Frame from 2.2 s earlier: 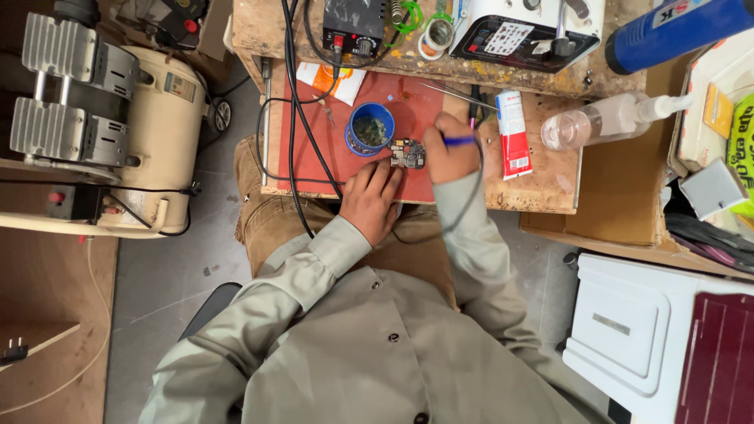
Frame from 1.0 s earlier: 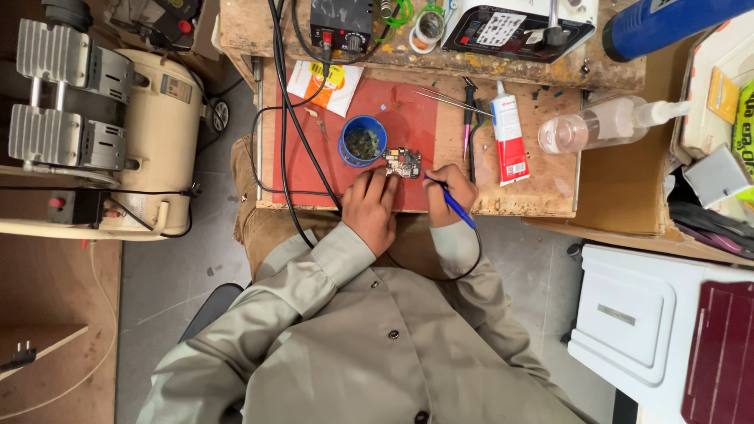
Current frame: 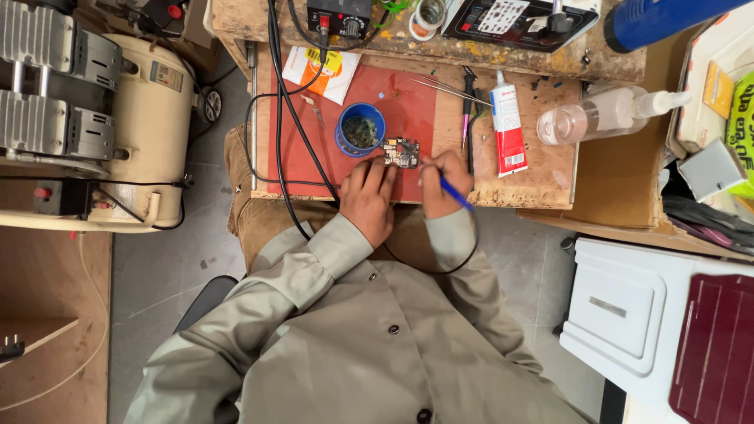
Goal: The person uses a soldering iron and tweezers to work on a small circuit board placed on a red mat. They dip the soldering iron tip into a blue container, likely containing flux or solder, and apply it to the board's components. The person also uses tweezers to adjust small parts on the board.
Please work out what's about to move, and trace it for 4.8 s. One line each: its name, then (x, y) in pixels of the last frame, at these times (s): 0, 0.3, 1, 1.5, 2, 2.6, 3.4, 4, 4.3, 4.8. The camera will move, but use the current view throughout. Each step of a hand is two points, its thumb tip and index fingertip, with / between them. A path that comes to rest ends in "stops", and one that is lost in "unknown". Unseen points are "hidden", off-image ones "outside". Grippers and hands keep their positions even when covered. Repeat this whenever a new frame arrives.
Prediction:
blue soldering iron: (451, 190) (451, 138) (487, 164) (471, 163) (459, 156) (446, 192) (449, 200) (448, 184) (446, 188) (449, 124)
right hand: (426, 161)/(427, 172) (426, 127)/(431, 140) (463, 144)/(461, 151) (446, 147)/(443, 153) (432, 140)/(432, 152) (426, 166)/(426, 165) (428, 170)/(426, 169) (428, 160)/(425, 162) (425, 162)/(423, 165) (421, 116)/(427, 130)

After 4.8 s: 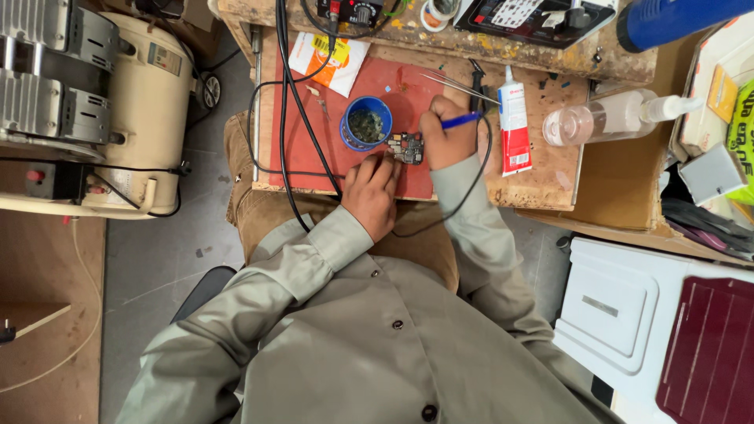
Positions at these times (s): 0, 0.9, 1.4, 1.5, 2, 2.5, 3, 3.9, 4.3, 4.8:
blue soldering iron: (455, 121) (424, 131) (470, 128) (489, 138) (488, 159) (465, 159) (460, 150) (452, 141) (460, 137) (463, 137)
small blue cup: (366, 124) (366, 124) (366, 124) (366, 124) (366, 124) (364, 130) (373, 136) (376, 127) (395, 110) (400, 109)
left hand: (388, 199)/(397, 157) (391, 202)/(400, 162) (390, 202)/(401, 161) (390, 202)/(401, 161) (390, 199)/(400, 161) (373, 154)/(346, 102) (361, 154)/(375, 114) (362, 149)/(373, 100) (379, 131)/(396, 80) (382, 125)/(404, 81)
right hand: (427, 113)/(432, 127) (390, 130)/(387, 127) (432, 118)/(427, 115) (457, 126)/(452, 123) (456, 144)/(455, 138) (443, 154)/(432, 135) (434, 152)/(426, 145) (446, 139)/(431, 139) (457, 132)/(443, 129) (458, 132)/(444, 130)

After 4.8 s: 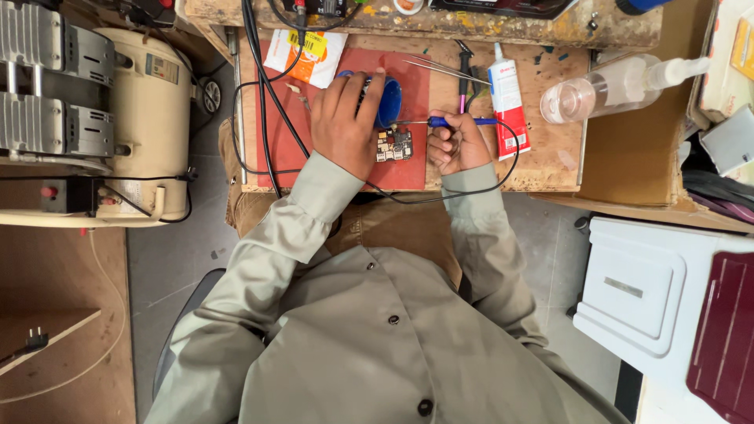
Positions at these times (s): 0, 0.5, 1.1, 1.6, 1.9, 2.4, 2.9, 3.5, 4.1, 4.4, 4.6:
blue soldering iron: (457, 121) (480, 108) (474, 116) (463, 116) (463, 114) (461, 111) (459, 111) (459, 113) (465, 108) (461, 114) (458, 113)
small blue cup: (381, 100) (386, 81) (328, 91) (323, 86) stops
left hand: (366, 118)/(380, 71) (375, 107)/(382, 51) (343, 111)/(304, 62) (364, 167)/(352, 132) (383, 187)/(378, 160) stops
right hand: (451, 116)/(436, 115) (473, 100)/(458, 96) (460, 108)/(449, 102) (447, 110)/(438, 102) (447, 108)/(437, 102) (447, 106)/(437, 100) (443, 107)/(433, 101) (444, 109)/(433, 103) (452, 104)/(441, 97) (448, 109)/(435, 103) (445, 109)/(433, 103)

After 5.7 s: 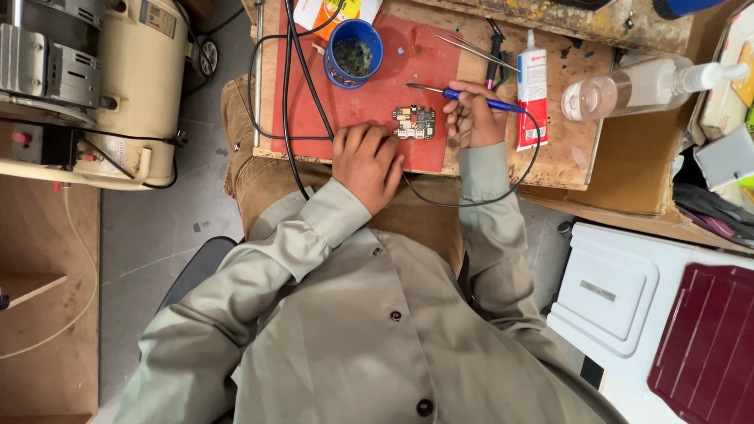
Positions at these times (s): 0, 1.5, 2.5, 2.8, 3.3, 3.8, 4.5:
blue soldering iron: (479, 100) (527, 117) (529, 119) (529, 120) (530, 121) (519, 121) (483, 131)
small circuit board: (413, 121) (403, 76) (406, 80) (408, 80) (408, 79) (407, 116) (404, 118)
left hand: (399, 160)/(397, 139) (401, 93)/(388, 101) (397, 106)/(400, 82) (407, 103)/(403, 78) (402, 102)/(403, 77) (393, 97)/(392, 90) (398, 152)/(402, 128)
right hand: (467, 94)/(455, 85) (529, 112)/(517, 95) (530, 112)/(517, 98) (530, 114)/(517, 100) (534, 114)/(519, 101) (517, 114)/(503, 103) (466, 124)/(461, 120)

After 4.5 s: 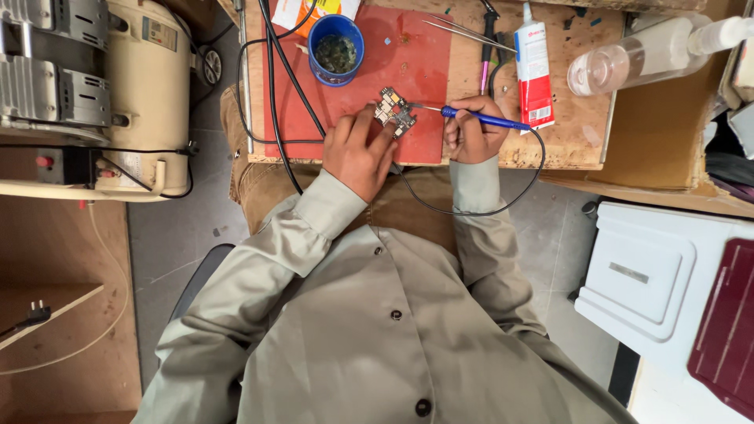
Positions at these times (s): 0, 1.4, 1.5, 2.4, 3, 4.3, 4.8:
blue soldering iron: (481, 118) (477, 122) (477, 122) (481, 113) (484, 112) (470, 76) (470, 76)
right hand: (462, 112)/(457, 108) (458, 116)/(454, 113) (457, 116)/(453, 113) (464, 108)/(458, 104) (467, 103)/(464, 101) (451, 92)/(421, 70) (433, 94)/(406, 73)

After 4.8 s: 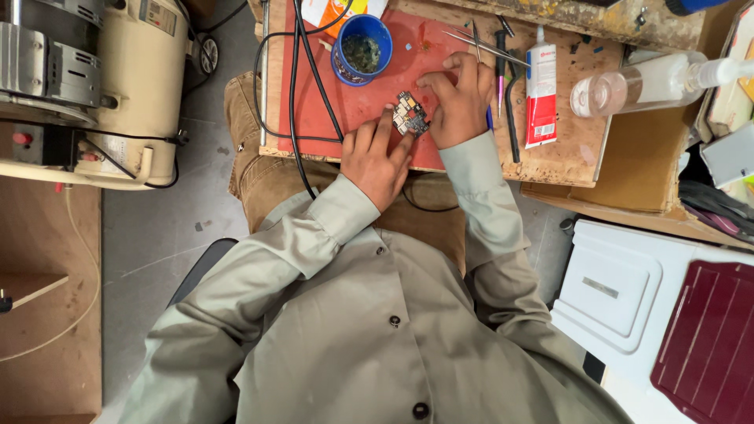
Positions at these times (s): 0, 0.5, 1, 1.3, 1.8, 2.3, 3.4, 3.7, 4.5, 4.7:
right hand: (446, 105)/(423, 82) (452, 123)/(422, 100) (446, 134)/(417, 99) (444, 135)/(413, 101) (447, 132)/(416, 98) (442, 126)/(413, 106) (449, 112)/(418, 95) (449, 127)/(416, 111) (451, 123)/(421, 101) (460, 128)/(436, 97)

